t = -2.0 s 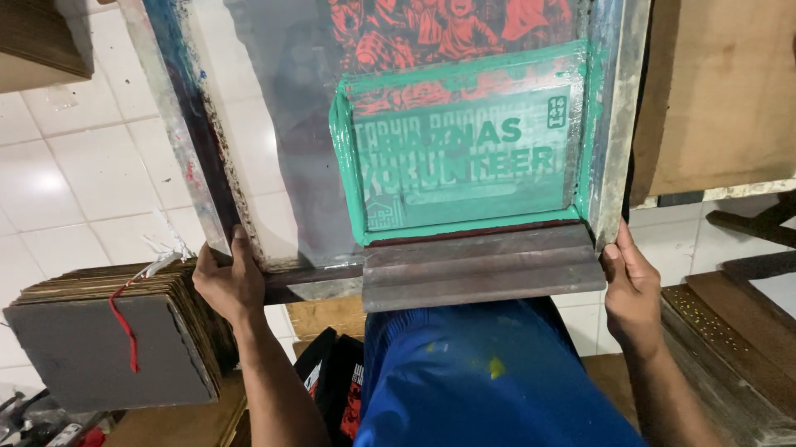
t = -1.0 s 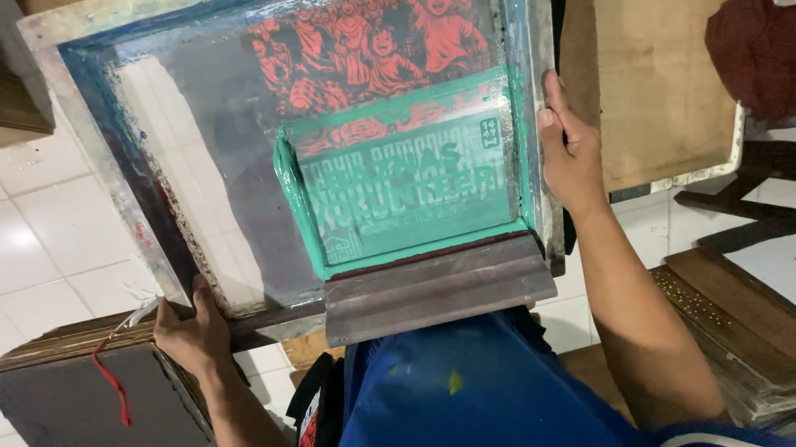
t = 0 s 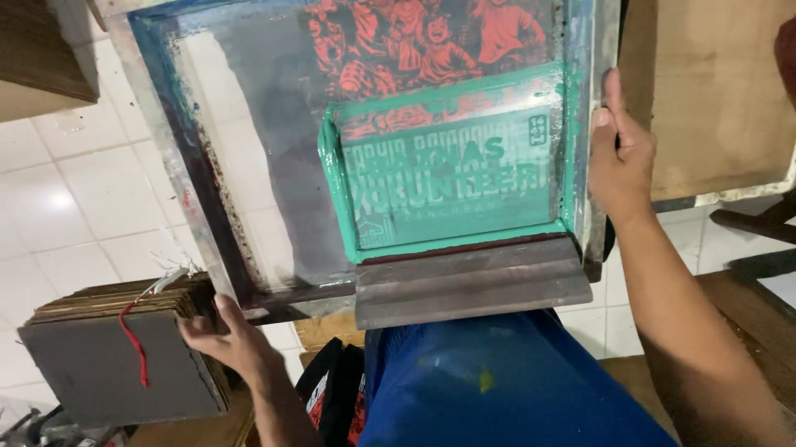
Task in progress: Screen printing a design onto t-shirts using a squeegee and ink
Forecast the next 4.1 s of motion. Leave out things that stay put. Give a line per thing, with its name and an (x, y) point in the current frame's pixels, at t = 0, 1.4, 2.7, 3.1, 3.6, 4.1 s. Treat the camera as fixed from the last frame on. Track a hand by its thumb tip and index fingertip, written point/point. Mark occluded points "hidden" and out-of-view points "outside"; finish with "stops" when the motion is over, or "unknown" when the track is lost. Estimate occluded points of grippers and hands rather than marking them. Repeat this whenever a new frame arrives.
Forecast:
screen printing frame with green ink: (373, 130) (376, 135) (380, 136) (378, 137) (360, 138) (357, 140)
left hand: (226, 298)/(201, 307) (296, 300)/(312, 324) (294, 303)/(305, 336) (292, 302)/(302, 337) (320, 304)/(332, 319) (325, 301)/(329, 325)
right hand: (604, 118)/(616, 75) (601, 113)/(615, 73) (600, 117)/(615, 75) (600, 118)/(614, 77) (595, 117)/(603, 81) (596, 119)/(628, 115)

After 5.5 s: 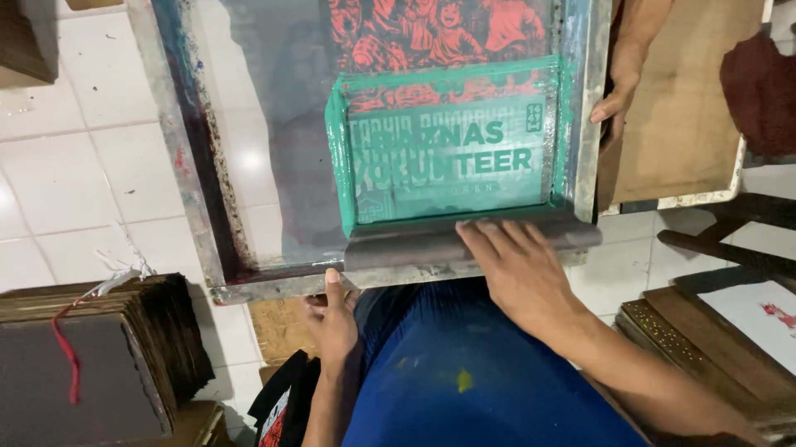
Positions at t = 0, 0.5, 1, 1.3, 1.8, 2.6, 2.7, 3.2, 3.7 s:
screen printing frame with green ink: (377, 112) (393, 107) (383, 121) (379, 117) (369, 121) (395, 120) (392, 119) (393, 105) (391, 105)
dark wooden squeegee: (473, 243) (485, 241) (476, 73) (470, 127) (469, 121) (484, 115) (483, 144) (472, 252) (466, 262)
left hand: (333, 271)/(322, 281) (340, 271)/(324, 272) (329, 276)/(329, 276) (329, 274)/(330, 278) (327, 274)/(327, 282) (339, 277)/(325, 274) (340, 279)/(326, 275) (331, 269)/(319, 276) (204, 235)/(174, 239)
right hand: (489, 254)/(461, 230) (477, 253)/(468, 238) (468, 90)/(465, 68) (474, 122)/(456, 112) (482, 136)/(461, 108) (482, 121)/(465, 108) (479, 148)/(460, 134) (468, 250)/(452, 243) (589, 224)/(609, 214)

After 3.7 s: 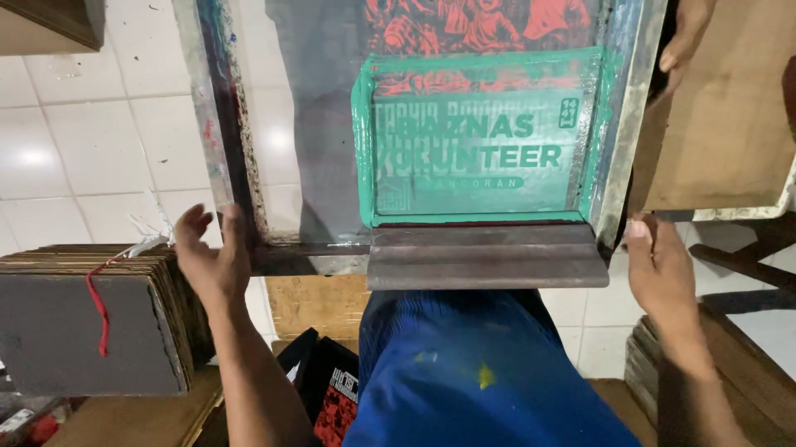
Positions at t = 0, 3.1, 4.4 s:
screen printing frame with green ink: (425, 93) (209, 299) (466, 119)
left hand: (233, 211)/(205, 213) (136, 398)/(159, 407) (299, 210)/(289, 258)
right hand: (623, 231)/(646, 221) (526, 303)/(494, 275) (666, 255)/(664, 230)

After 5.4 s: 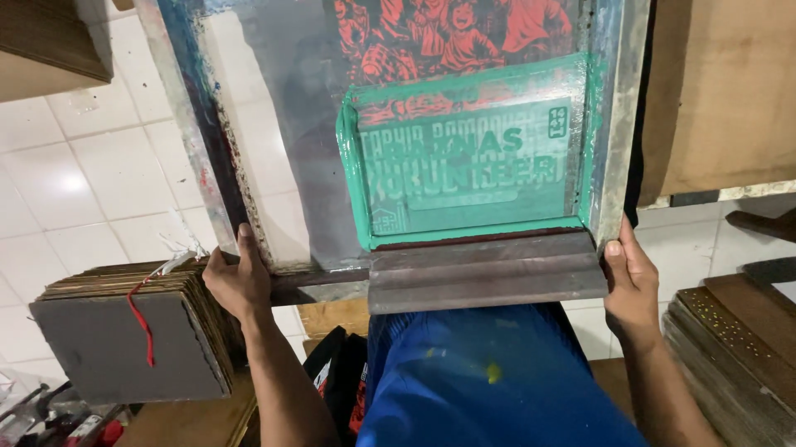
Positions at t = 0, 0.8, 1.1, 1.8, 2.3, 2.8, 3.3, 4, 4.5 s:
screen printing frame with green ink: (400, 114) (399, 116) (400, 114) (390, 121) (387, 121) (387, 118) (387, 114) (384, 117) (400, 114)
left hand: (243, 226)/(237, 274) (242, 224)/(238, 271) (244, 224)/(239, 271) (250, 229)/(248, 270) (272, 281)/(244, 305) (332, 278)/(329, 324) (338, 276)/(338, 318) (338, 276)/(339, 309) (358, 281)/(360, 292)
right hand: (613, 242)/(622, 210) (612, 244)/(623, 213) (611, 243)/(622, 209) (613, 246)/(626, 211) (608, 248)/(620, 212) (642, 134)/(652, 91) (629, 93)/(636, 53) stops

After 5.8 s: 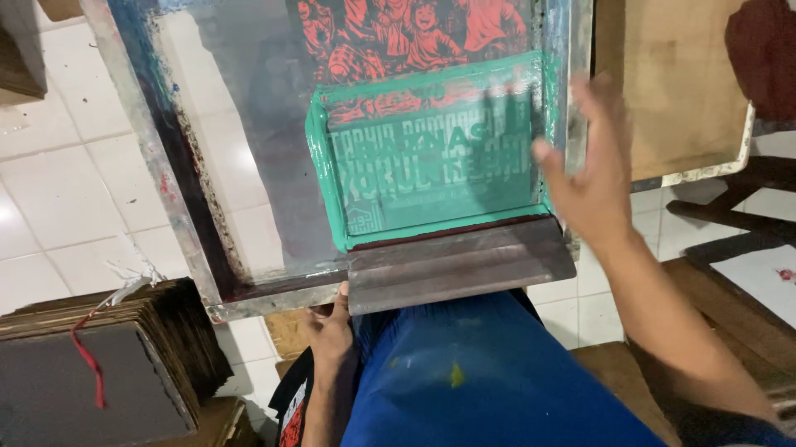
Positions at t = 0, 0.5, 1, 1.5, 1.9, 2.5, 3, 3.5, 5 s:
screen printing frame with green ink: (354, 124) (373, 121) (358, 120) (378, 117) (384, 120) (357, 123) (355, 125) (359, 119) (378, 110)
dark wooden squeegee: (460, 268) (460, 267) (460, 209) (476, 236) (469, 200) (452, 100) (448, 104) (466, 240) (466, 263)
left hand: (343, 285)/(343, 282) (359, 278)/(341, 284) (354, 285)/(332, 287) (355, 285)/(335, 279) (360, 289)/(344, 282) (344, 285)/(331, 291) (345, 284)/(342, 299) (346, 282)/(350, 294) (230, 283)/(154, 303)
right hand: (542, 143)/(576, 82) (459, 290)/(441, 273) (452, 226)/(455, 223) (463, 251)/(460, 236) (466, 208)/(452, 202) (455, 98)/(436, 97) (456, 119)/(439, 99) (466, 236)/(445, 231) (461, 298)/(456, 272)

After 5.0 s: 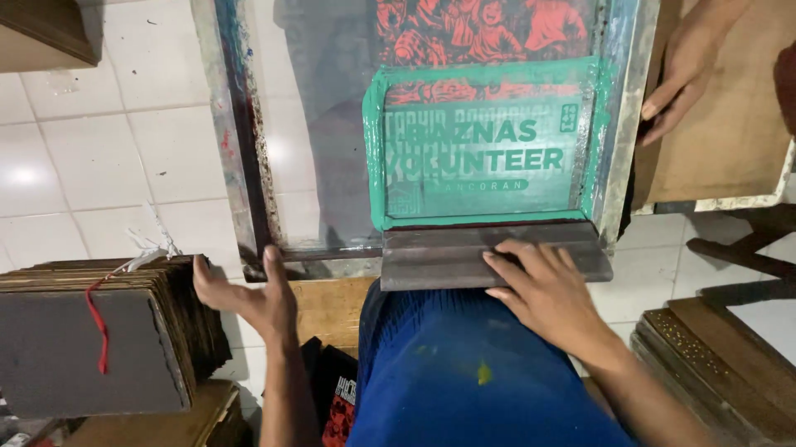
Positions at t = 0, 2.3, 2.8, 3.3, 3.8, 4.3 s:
screen printing frame with green ink: (429, 99) (311, 440) (347, 197) (470, 134) stops
dark wooden squeegee: (495, 257) (545, 272) stops
right hand: (491, 286)/(488, 261) (536, 332)/(521, 325) (605, 254)/(578, 252) (654, 255)/(643, 232) (654, 258)/(649, 236) (650, 260)/(650, 234)

